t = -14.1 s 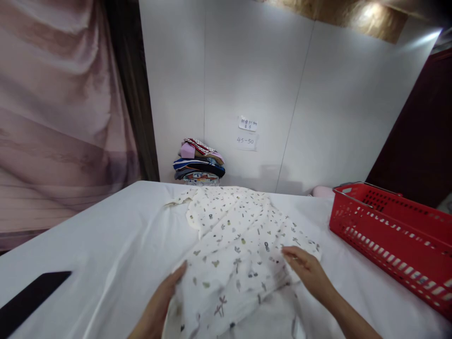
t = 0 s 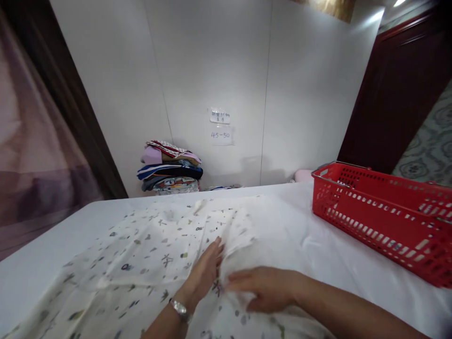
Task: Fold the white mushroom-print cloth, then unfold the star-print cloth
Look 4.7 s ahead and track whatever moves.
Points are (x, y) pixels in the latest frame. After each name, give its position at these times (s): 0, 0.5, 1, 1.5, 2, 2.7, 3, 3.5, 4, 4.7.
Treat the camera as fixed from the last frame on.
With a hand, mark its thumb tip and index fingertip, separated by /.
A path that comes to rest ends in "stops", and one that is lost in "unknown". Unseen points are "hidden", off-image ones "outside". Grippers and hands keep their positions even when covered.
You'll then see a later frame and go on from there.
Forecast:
white patterned shirt: (166, 268) (177, 262) (161, 282) (151, 298) (155, 295) (147, 303) (149, 305) (148, 304) (149, 306) (143, 302)
left hand: (219, 243)/(226, 241) (215, 279)/(215, 251) (185, 252)/(189, 255) (185, 256)/(184, 252) unknown
right hand: (249, 284)/(233, 276) (277, 216)/(280, 216) (235, 238)/(232, 238) (224, 233)/(227, 233) (199, 254)/(197, 257) (201, 249)/(200, 250) (210, 241)/(209, 244) (203, 251)/(198, 251) (204, 254)/(198, 249) (216, 241)/(208, 243)

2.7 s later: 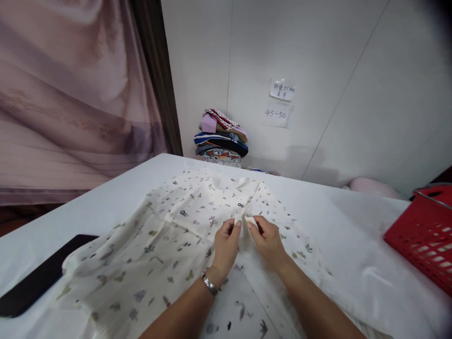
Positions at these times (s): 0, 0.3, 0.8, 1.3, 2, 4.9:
white patterned shirt: (201, 250) (202, 251) (202, 251) (202, 253) (199, 247) (220, 274)
left hand: (241, 222)/(240, 229) (243, 225)/(240, 230) (248, 229)/(249, 232) (248, 234)/(252, 233) (252, 240)/(257, 229) (255, 219)/(263, 218)
right hand: (250, 224)/(247, 225) (259, 220)/(255, 222) (252, 228)/(245, 224) (252, 230)/(245, 223) (268, 224)/(257, 222) unknown

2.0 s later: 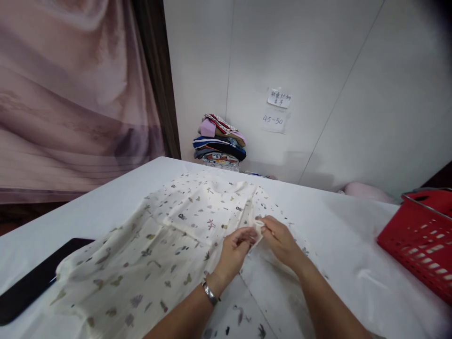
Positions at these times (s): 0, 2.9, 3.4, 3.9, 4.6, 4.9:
white patterned shirt: (198, 250) (218, 278) (221, 276) (243, 283) (216, 280) (219, 280)
left hand: (250, 242)/(255, 232) (253, 222)/(261, 221) (252, 218)/(256, 218) (237, 205)/(234, 205) (216, 315)/(226, 316) outside/(229, 319)

